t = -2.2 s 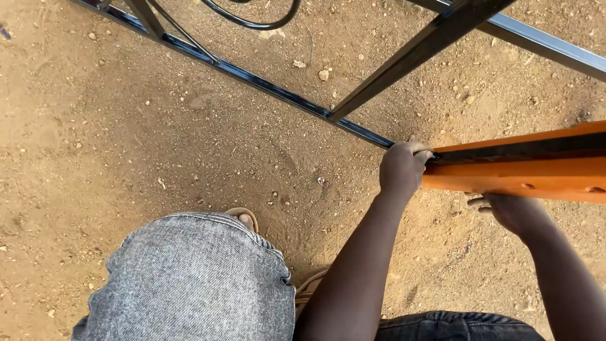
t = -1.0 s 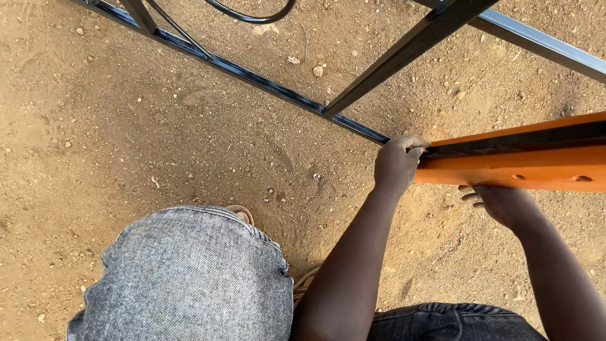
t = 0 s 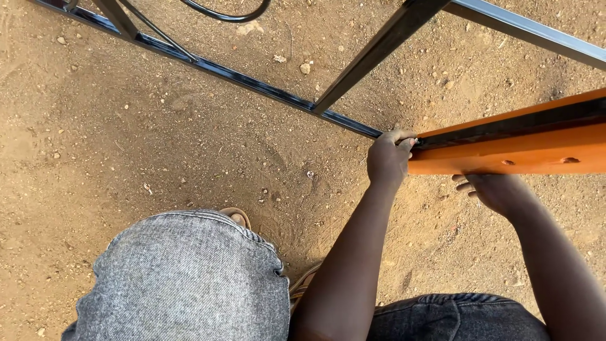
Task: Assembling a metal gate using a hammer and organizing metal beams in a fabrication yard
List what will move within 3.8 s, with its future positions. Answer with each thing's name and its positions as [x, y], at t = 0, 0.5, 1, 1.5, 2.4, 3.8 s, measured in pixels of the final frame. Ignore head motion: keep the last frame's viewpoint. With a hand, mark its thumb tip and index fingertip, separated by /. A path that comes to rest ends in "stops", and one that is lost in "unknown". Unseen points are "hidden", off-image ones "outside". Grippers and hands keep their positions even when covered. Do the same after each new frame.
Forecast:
right hand: [469, 181]/[454, 176] [469, 180]/[458, 171] [465, 164]/[452, 160] [462, 163]/[449, 160] stops

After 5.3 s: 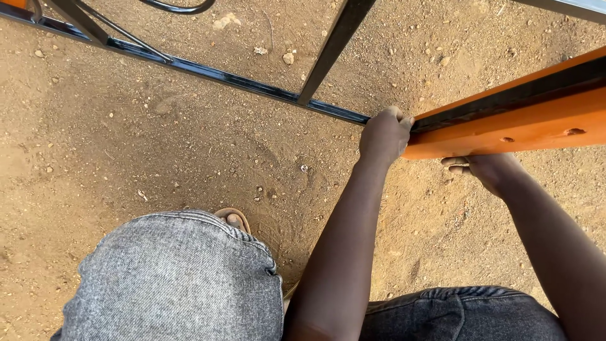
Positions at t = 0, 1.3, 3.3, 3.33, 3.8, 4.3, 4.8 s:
small black metal gate panel with orange posts: [256, 36] [256, 36] hidden hidden hidden outside hidden

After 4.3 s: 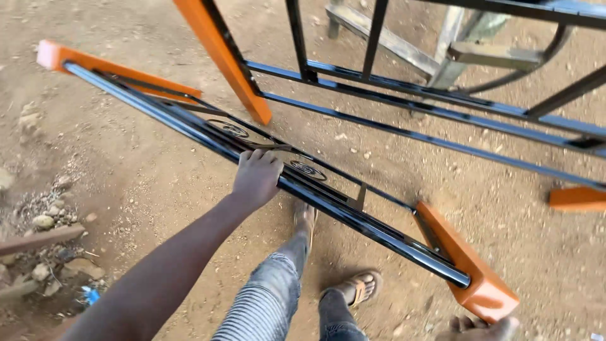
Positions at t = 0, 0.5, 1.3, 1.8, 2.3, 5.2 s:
small black metal gate panel with orange posts: [279, 170] [271, 152] [384, 166] [426, 155] [448, 161] hidden
left hand: [279, 183]/[278, 171] [207, 150]/[210, 143] [315, 164]/[309, 155] [376, 158]/[365, 154] [405, 151]/[391, 149] outside
right hand: [501, 319]/[478, 320] [366, 215]/[359, 212] outside outside outside unknown

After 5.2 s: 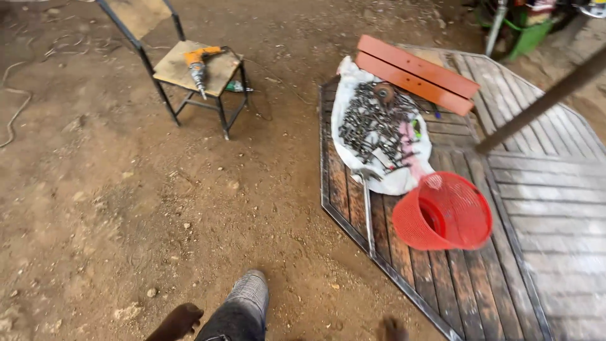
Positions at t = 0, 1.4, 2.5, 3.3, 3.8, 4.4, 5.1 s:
orange beam with drilled holes: [419, 66] [419, 66] [419, 66] [409, 65] [385, 69] [409, 55] [440, 58]
left hand: [205, 315]/[202, 321] [244, 119]/[242, 124] [298, 43]/[294, 49] [288, 41]/[285, 48] [309, 33]/[305, 39] [374, 38]/[370, 46] [370, 22]/[376, 41]

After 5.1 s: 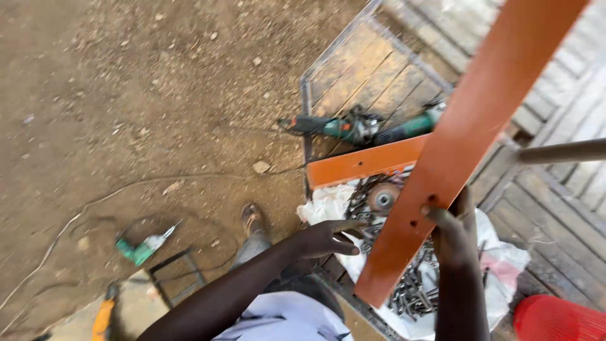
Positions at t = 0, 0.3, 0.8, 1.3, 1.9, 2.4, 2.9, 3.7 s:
orange beam with drilled holes: [459, 147] [422, 164] [399, 187] [424, 165] [409, 155] [412, 171] [423, 199] [414, 203]
orange beam with drilled holes: [388, 158] [388, 158] [388, 158] [388, 158] [413, 152] [435, 147] [428, 165] [405, 167]
left hand: [361, 252]/[366, 223] [405, 215]/[414, 171] [322, 170]/[358, 130] [354, 209]/[358, 165] [383, 171]/[360, 143] [419, 177]/[387, 155] [418, 209]/[397, 183] [391, 207]/[380, 187]
right hand: [421, 210]/[445, 184] [432, 240]/[452, 199] [434, 235]/[444, 190] [410, 185]/[387, 160] [419, 164]/[441, 150] [435, 170]/[419, 170] [424, 185]/[425, 193] [402, 204]/[405, 195]

